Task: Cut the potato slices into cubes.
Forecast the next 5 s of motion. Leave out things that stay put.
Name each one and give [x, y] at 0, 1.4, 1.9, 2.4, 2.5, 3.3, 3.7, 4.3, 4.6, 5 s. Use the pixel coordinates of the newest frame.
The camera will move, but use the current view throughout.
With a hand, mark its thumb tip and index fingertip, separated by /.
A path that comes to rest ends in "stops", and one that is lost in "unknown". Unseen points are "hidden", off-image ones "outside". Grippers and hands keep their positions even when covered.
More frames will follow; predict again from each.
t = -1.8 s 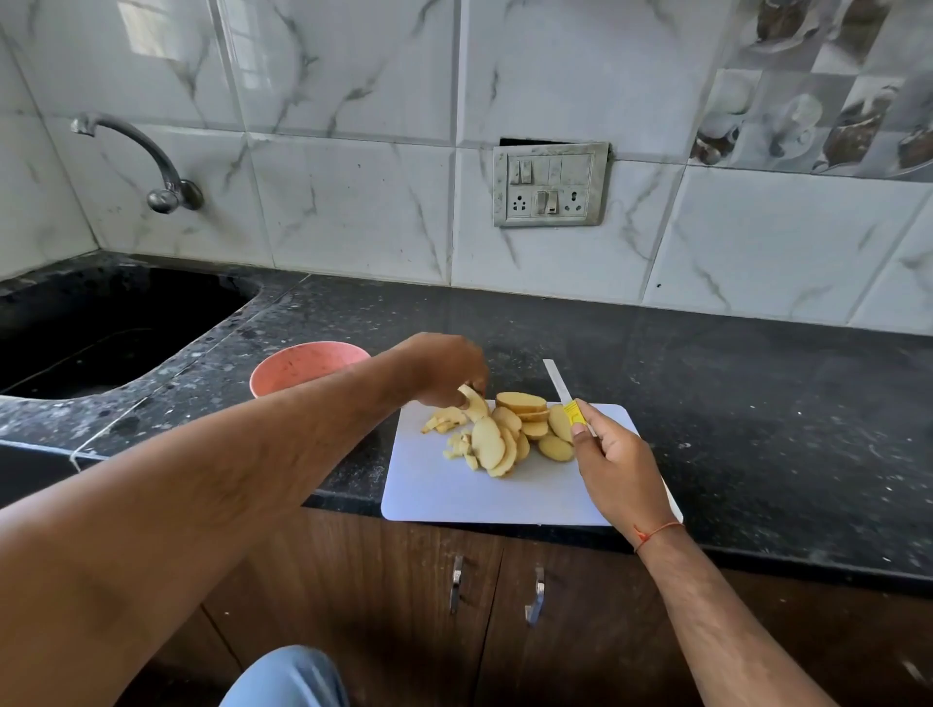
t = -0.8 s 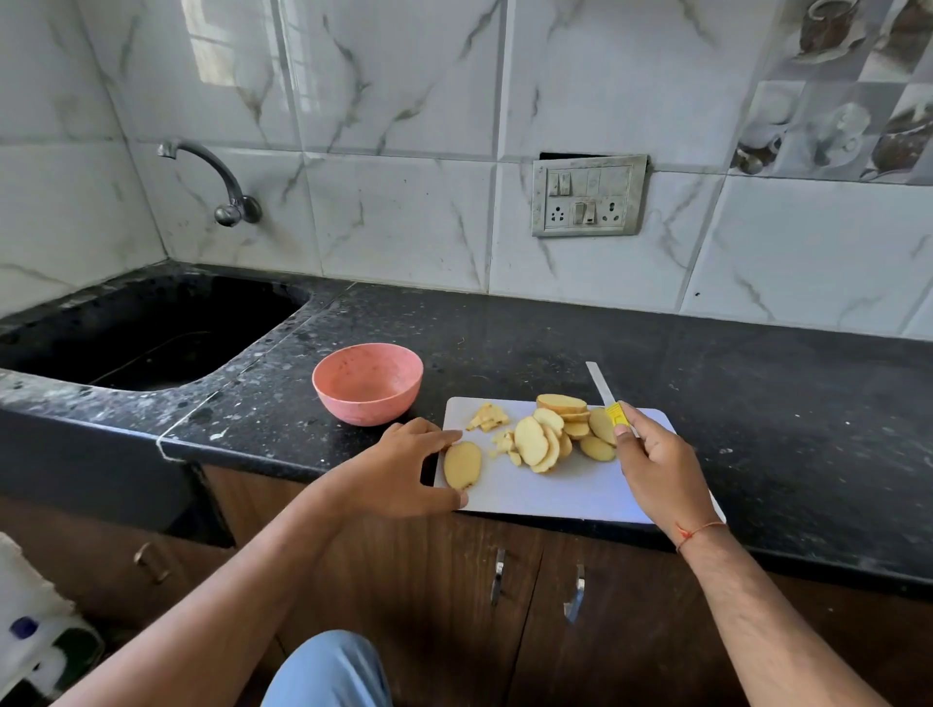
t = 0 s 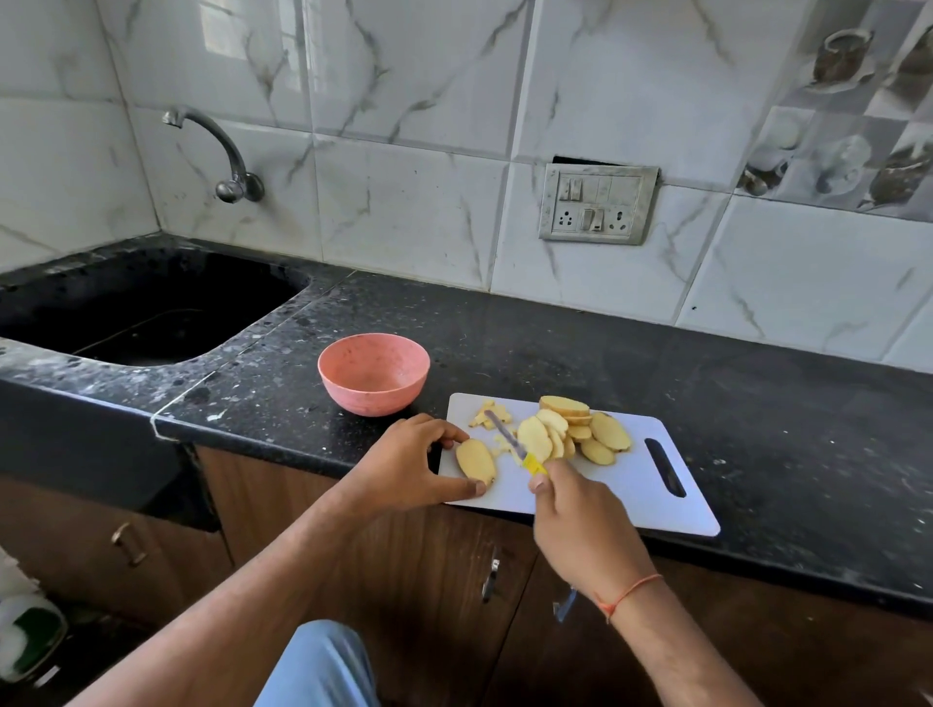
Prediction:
yellow-handled knife: [523, 453] [504, 477] [534, 524] [507, 474] [503, 470] [491, 468] [514, 511] [514, 485] [496, 479] [487, 474]
left hand: [482, 488]/[467, 437] [482, 483]/[466, 434] [484, 483]/[467, 437] [478, 485]/[460, 442] [478, 485]/[460, 444] [479, 482]/[459, 445] [481, 481]/[459, 446] [473, 479]/[454, 451] stops
right hand: [536, 471]/[537, 487] [515, 508]/[515, 514] [542, 545]/[548, 562] [521, 494]/[522, 517] [512, 488]/[514, 506] [503, 501]/[502, 509] [526, 543]/[530, 563] [529, 508]/[528, 537] [507, 506]/[508, 523] [497, 512]/[496, 512]

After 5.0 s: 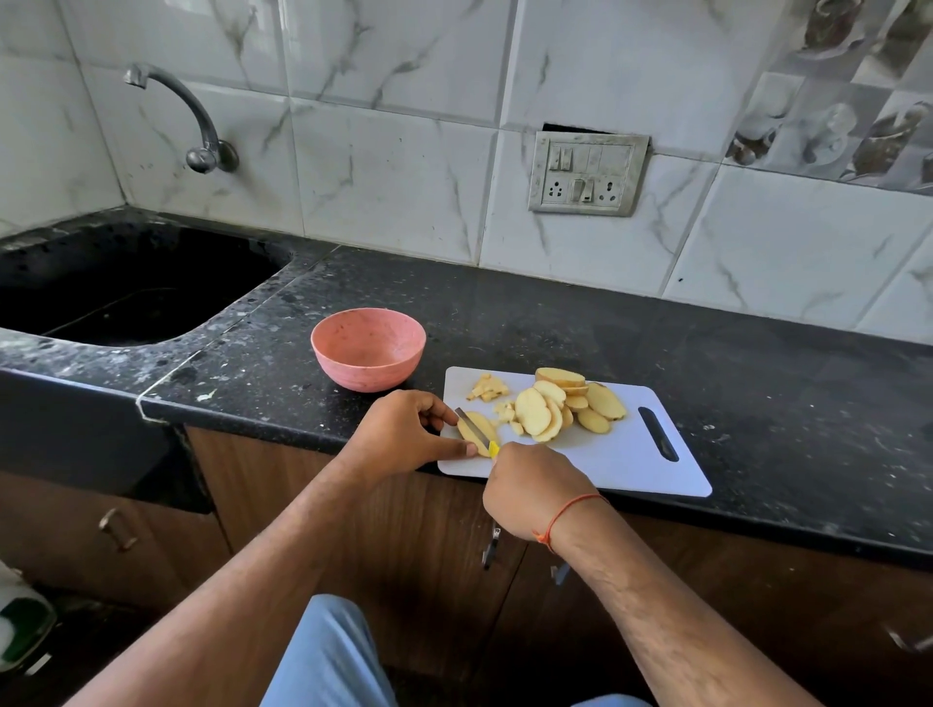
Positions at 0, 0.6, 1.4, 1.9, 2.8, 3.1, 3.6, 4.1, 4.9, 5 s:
yellow-handled knife: [490, 445] [510, 470] [553, 511] [579, 380] [595, 381] stops
left hand: [475, 449]/[454, 426] [482, 456]/[460, 419] [484, 455]/[478, 399] [487, 459]/[484, 411] [499, 459]/[490, 428] [489, 457]/[483, 419] [488, 455]/[479, 415] [486, 442]/[480, 402] [480, 429]/[475, 427] [476, 422]/[472, 427]
right hand: [501, 481]/[500, 481] [530, 509]/[527, 518] [562, 534]/[575, 563] [584, 402]/[575, 437] [599, 397]/[586, 427] stops

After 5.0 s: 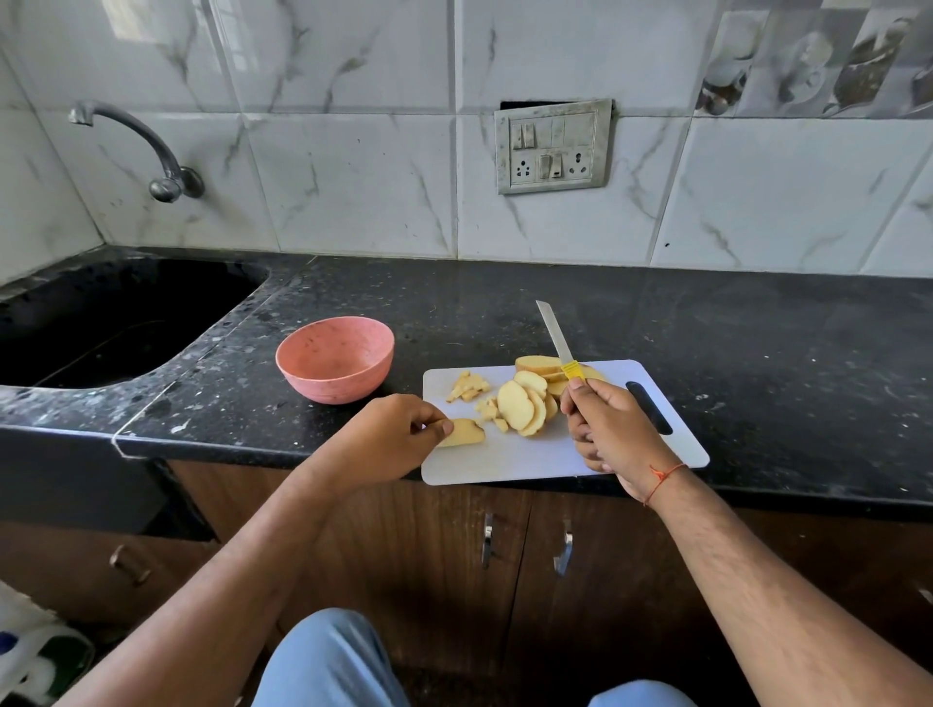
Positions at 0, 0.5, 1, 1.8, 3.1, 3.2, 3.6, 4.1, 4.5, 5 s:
potato slice: [461, 431] [451, 395] [456, 385] [460, 453] [475, 436] [474, 428] [471, 449] [472, 451] [465, 447] [464, 447]
left hand: [451, 422]/[450, 427] [438, 388]/[444, 395] [439, 376]/[446, 385] [446, 457]/[453, 443] [462, 427]/[461, 426] [464, 420]/[465, 420] [453, 452]/[463, 440] [458, 441]/[461, 442] [458, 426]/[459, 424] [458, 450]/[465, 430]

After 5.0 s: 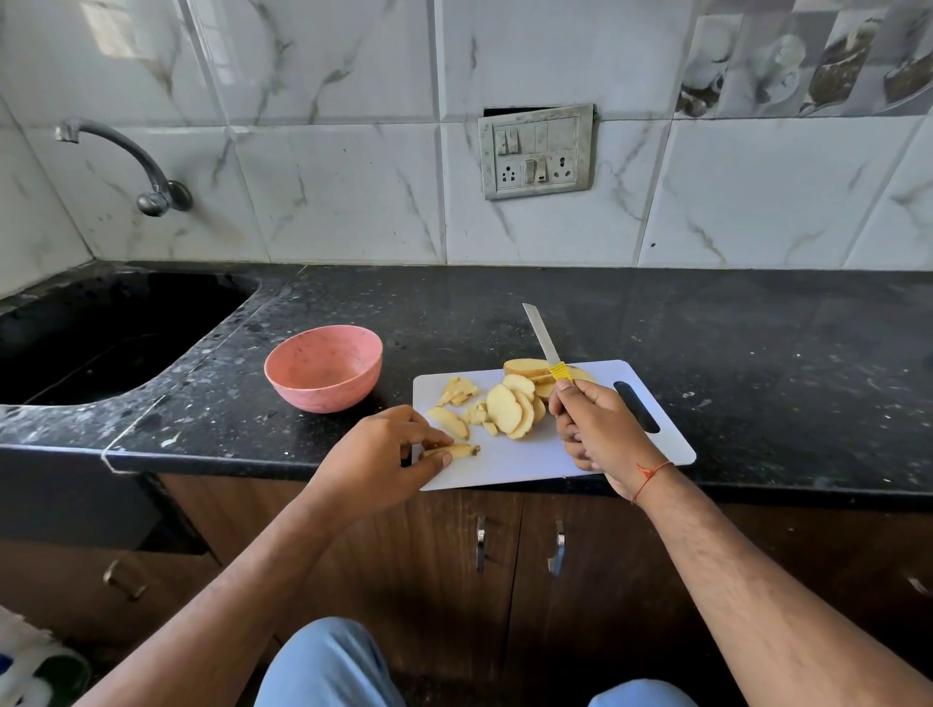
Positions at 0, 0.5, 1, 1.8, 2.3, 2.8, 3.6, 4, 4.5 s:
yellow-handled knife: [557, 364] [556, 363] [557, 365] [556, 364] [554, 363] [555, 364] [498, 445] [490, 452] [492, 450]
left hand: [448, 454]/[454, 434] [458, 455]/[452, 398] [460, 437]/[451, 427] [462, 437]/[458, 423] [450, 425]/[452, 414] [459, 457]/[451, 414] [436, 458]/[436, 416] [441, 460]/[437, 416] [417, 453]/[435, 417]
right hand: [562, 379]/[556, 412] [562, 379]/[554, 413] [561, 379]/[553, 413] [562, 379]/[555, 412] [561, 378]/[555, 411] [559, 379]/[553, 412] [510, 454]/[504, 427] [499, 465]/[494, 438] [504, 462]/[497, 430]

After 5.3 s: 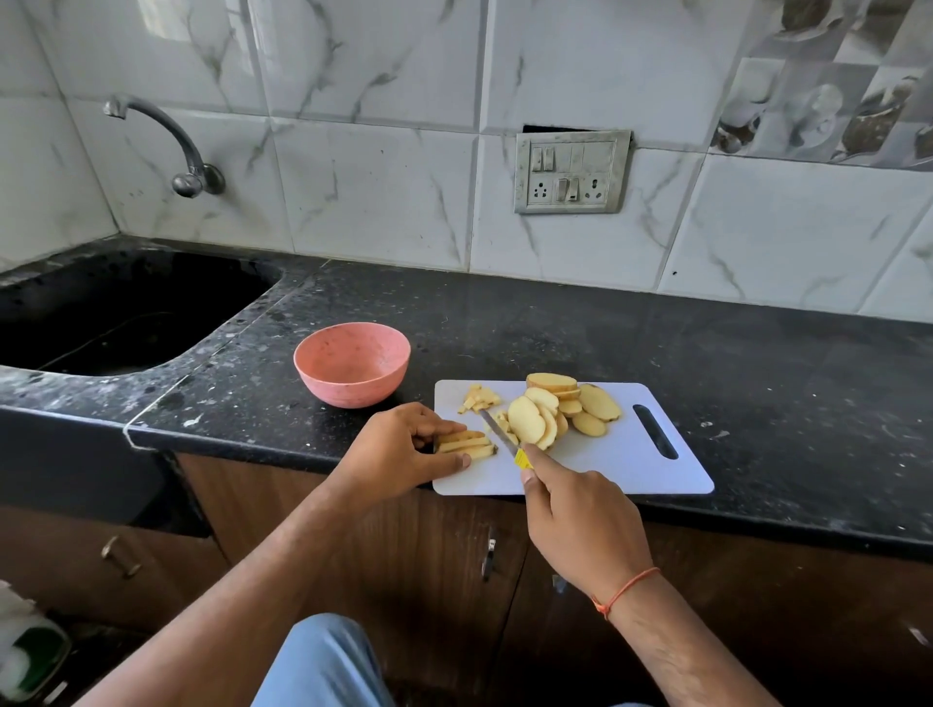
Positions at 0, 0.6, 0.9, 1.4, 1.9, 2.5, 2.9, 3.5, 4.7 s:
yellow-handled knife: [518, 452] [489, 453] [500, 483] [522, 469] [489, 463] [496, 485] [525, 495] [515, 468] [497, 462]
right hand: [524, 464]/[521, 428] [498, 482]/[493, 425] [509, 519]/[506, 454] [530, 483]/[525, 430] [492, 476]/[492, 426] [508, 511]/[504, 450] [537, 513]/[534, 455] [521, 484]/[521, 429] [499, 476]/[501, 422]

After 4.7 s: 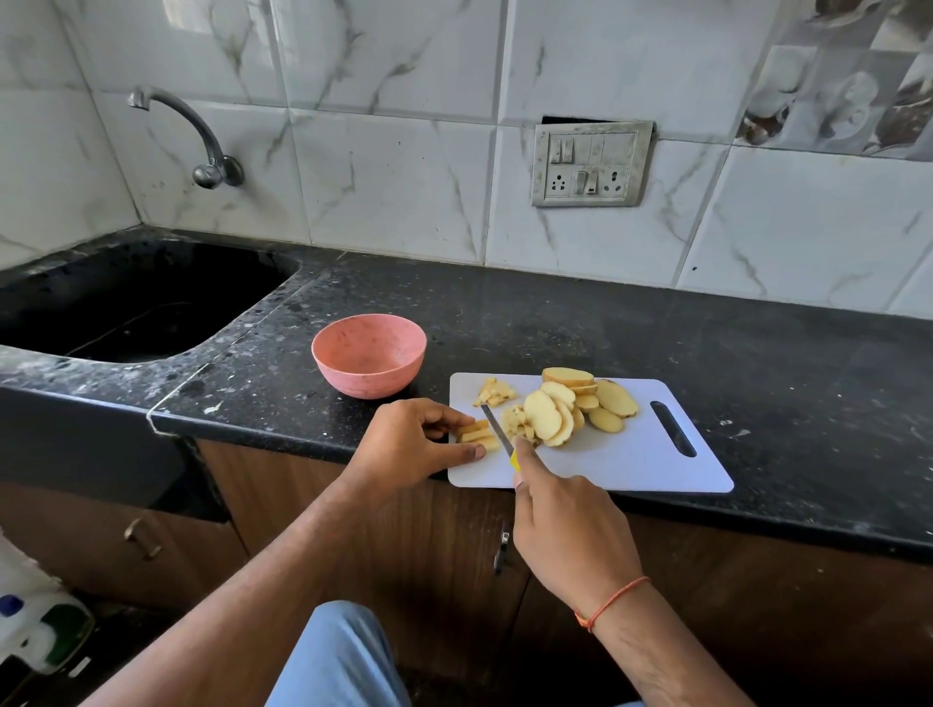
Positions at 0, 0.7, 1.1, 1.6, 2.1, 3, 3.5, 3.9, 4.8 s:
yellow-handled knife: [513, 455] [496, 451] [513, 483] [531, 472] [516, 465] [506, 455] [491, 447] [502, 464] [530, 479]
right hand: [515, 469]/[518, 415] [501, 475]/[498, 419] [524, 512]/[521, 446] [536, 486]/[538, 433] [523, 477]/[521, 431] [513, 472]/[517, 477] [493, 480]/[501, 477] [507, 495]/[512, 501] [542, 502]/[549, 528]

